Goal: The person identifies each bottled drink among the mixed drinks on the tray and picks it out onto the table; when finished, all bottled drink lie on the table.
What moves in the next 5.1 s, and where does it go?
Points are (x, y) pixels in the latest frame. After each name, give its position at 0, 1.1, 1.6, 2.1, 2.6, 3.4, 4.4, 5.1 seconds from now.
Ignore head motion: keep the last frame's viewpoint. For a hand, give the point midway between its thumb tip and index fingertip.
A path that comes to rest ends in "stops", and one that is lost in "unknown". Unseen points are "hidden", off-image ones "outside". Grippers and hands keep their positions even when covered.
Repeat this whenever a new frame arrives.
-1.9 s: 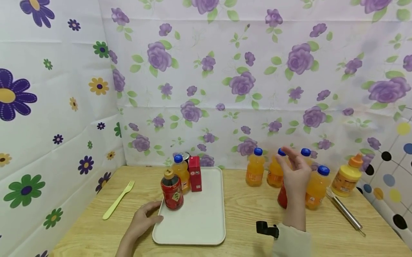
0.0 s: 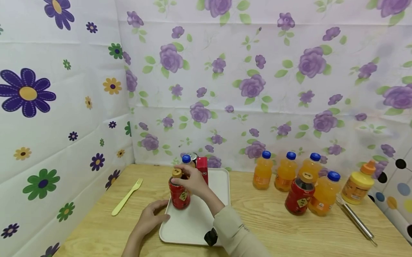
dark drink bottle with red label and gold cap: (180, 191) (194, 198) (206, 192) (225, 184) (253, 184) (271, 191) (275, 194) (273, 194)
right hand: (172, 171) (187, 179) (200, 172) (223, 161) (249, 161) (268, 168) (271, 173) (268, 173)

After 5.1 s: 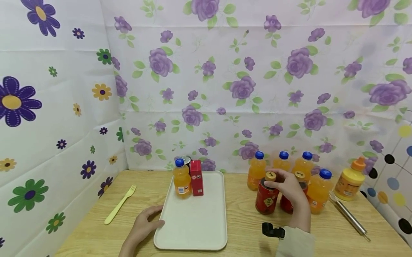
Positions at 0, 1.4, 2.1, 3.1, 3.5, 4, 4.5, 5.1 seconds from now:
orange juice bottle with blue cap: (182, 178) (182, 178) (182, 178) (182, 179) (182, 180) (178, 184) (184, 180) (220, 178)
right hand: (261, 173) (212, 164) (175, 156) (173, 164) (174, 163) (169, 168) (176, 161) (210, 156)

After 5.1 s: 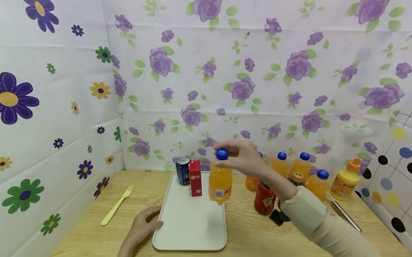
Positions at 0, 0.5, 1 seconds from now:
orange juice bottle with blue cap: (221, 178) (268, 184) (297, 204)
right hand: (212, 156) (259, 161) (288, 179)

